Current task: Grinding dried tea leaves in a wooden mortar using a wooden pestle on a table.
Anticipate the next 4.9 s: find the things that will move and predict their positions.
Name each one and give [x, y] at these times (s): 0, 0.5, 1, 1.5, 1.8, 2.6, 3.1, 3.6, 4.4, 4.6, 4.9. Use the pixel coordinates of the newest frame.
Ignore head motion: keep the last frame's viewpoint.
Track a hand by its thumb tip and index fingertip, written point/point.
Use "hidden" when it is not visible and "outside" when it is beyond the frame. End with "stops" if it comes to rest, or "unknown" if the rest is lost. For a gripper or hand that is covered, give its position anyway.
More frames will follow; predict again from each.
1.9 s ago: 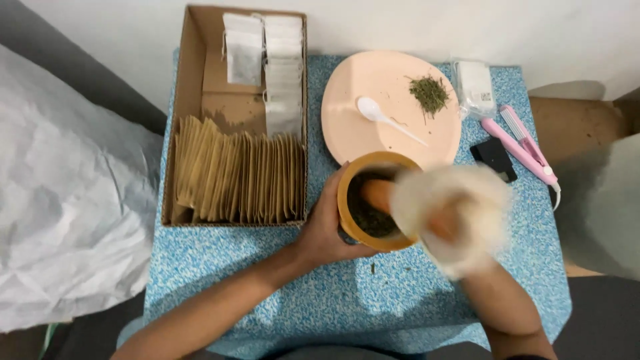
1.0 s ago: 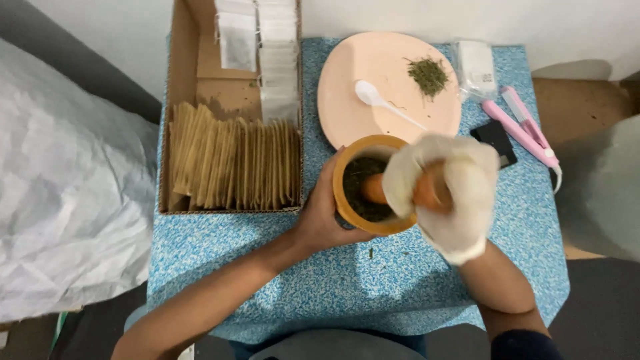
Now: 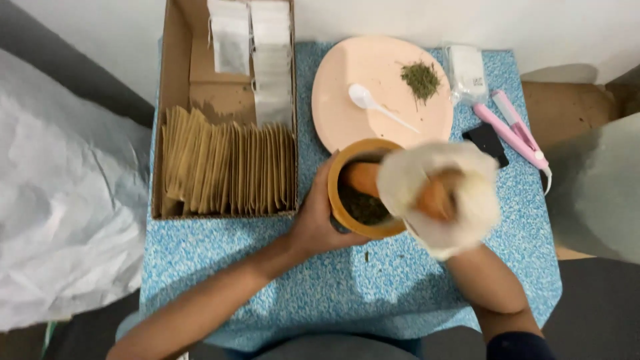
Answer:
wooden pestle: [402, 189] [393, 191] [399, 195] [392, 202] [411, 198] [412, 204] [414, 204] [394, 193] [394, 183] [396, 191] [401, 184]
left hand: [385, 233]/[358, 151] [382, 235]/[355, 153] [376, 239]/[344, 153] [385, 235]/[360, 153] [379, 236]/[346, 151] [386, 240]/[341, 148] [377, 237]/[346, 154] [378, 235]/[346, 153] [378, 233]/[353, 152] [383, 234]/[361, 156] [377, 235]/[346, 154]
right hand: [414, 202]/[422, 203] [431, 185]/[389, 208] [423, 175]/[394, 200] [445, 172]/[394, 198] [428, 185]/[407, 166] [424, 175]/[387, 198] [448, 171]/[410, 205] [454, 166]/[411, 187] [422, 175]/[414, 189] [432, 202]/[406, 185] [419, 180]/[408, 210]

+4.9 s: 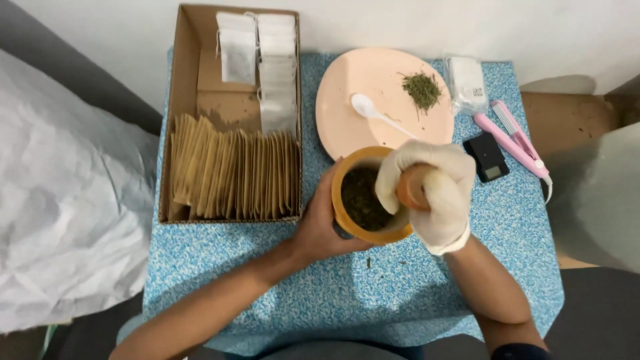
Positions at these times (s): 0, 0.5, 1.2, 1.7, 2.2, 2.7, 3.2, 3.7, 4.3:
wooden pestle: [407, 189] [393, 195] [394, 201] [401, 195] [396, 211] [403, 196] [407, 198] [420, 206] [401, 196]
right hand: [425, 185]/[414, 215] [394, 205]/[382, 199] [447, 198]/[397, 220] [421, 201]/[416, 214] [411, 204]/[407, 208] [416, 181]/[413, 204] [435, 178]/[435, 165] [460, 197]/[420, 232] [437, 174]/[387, 213]

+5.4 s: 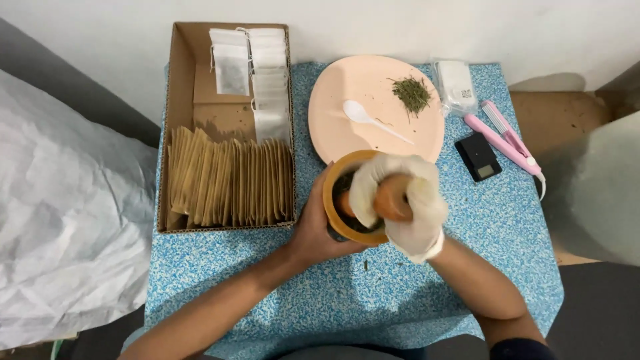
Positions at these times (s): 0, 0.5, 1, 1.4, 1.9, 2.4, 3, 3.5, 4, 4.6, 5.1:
wooden pestle: [377, 200] [399, 208] [390, 206] [411, 196] [400, 205] [417, 225] [389, 184] [402, 193] [388, 187] [375, 177] [391, 184]
left hand: [383, 245]/[338, 155] [383, 244]/[339, 159] [380, 252]/[339, 165] [383, 246]/[340, 159] [382, 249]/[342, 165] [379, 255]/[342, 170] [381, 247]/[336, 156] [375, 243]/[333, 156] [388, 237]/[342, 149] [379, 237]/[350, 155] [386, 236]/[362, 155]
right hand: [419, 183]/[353, 207] [447, 172]/[379, 204] [387, 165]/[372, 196] [409, 150]/[400, 209] [397, 148]/[384, 190] [451, 162]/[413, 204] [370, 143]/[365, 171] [382, 156]/[360, 172] [417, 161]/[365, 176] [349, 226]/[353, 171] [348, 203]/[365, 195]

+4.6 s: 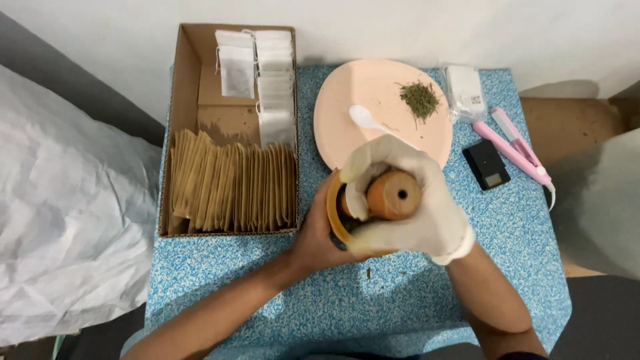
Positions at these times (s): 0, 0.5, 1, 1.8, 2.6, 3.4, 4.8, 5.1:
wooden pestle: [378, 198] [394, 203] [397, 203] [417, 200] [419, 199] [412, 194] [409, 213] [414, 205]
left hand: [380, 254]/[354, 168] [387, 254]/[365, 169] [387, 251]/[368, 171] [380, 254]/[355, 173] stops
right hand: [350, 248]/[355, 191] [349, 221]/[367, 214] [348, 216]/[365, 195] [370, 199]/[386, 189] [370, 197]/[384, 185] [366, 214]/[385, 174] [372, 221]/[388, 201] [370, 220]/[385, 201]

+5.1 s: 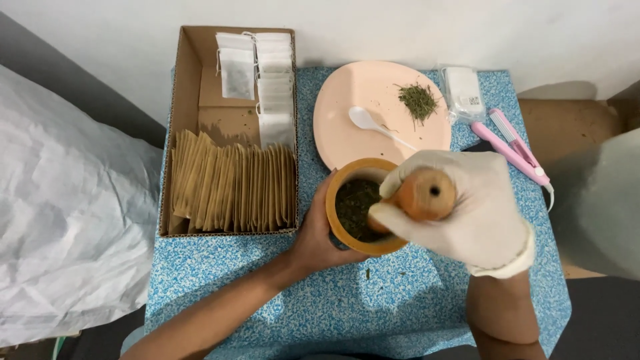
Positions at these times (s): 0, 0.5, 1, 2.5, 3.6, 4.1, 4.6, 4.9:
wooden pestle: [411, 202] [386, 191] [398, 200] [393, 206] [402, 187] [404, 183] [391, 186] [399, 200]
right hand: [368, 217]/[382, 198] [354, 203]/[369, 183] [369, 215]/[386, 184] [361, 216]/[379, 191] [368, 190]/[385, 167] [368, 188]/[380, 163] [374, 184]/[379, 161] [448, 157]/[395, 184]

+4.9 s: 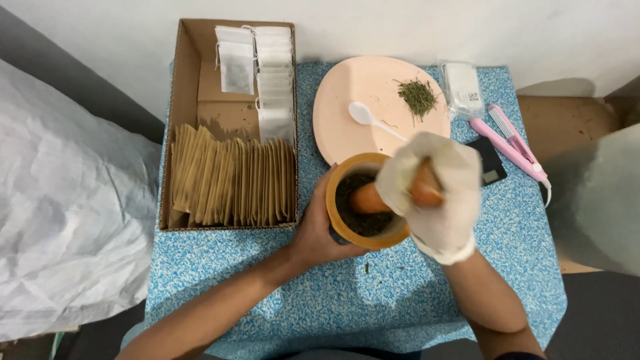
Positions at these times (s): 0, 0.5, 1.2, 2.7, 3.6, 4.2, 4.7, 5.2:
wooden pestle: [400, 191] [401, 196] [411, 193] [404, 219] [391, 215] [392, 202] [401, 196] [418, 221]
left hand: [378, 250]/[339, 160] [374, 246]/[342, 164] [379, 243]/[352, 163] [381, 243]/[354, 163] [374, 261]/[333, 163] stops
right hand: [449, 148]/[395, 176] [415, 198]/[414, 209] [425, 210]/[446, 208] [414, 207]/[411, 238] [411, 192]/[383, 230] [418, 185]/[396, 224] [419, 176]/[396, 214] [423, 226]/[411, 249]

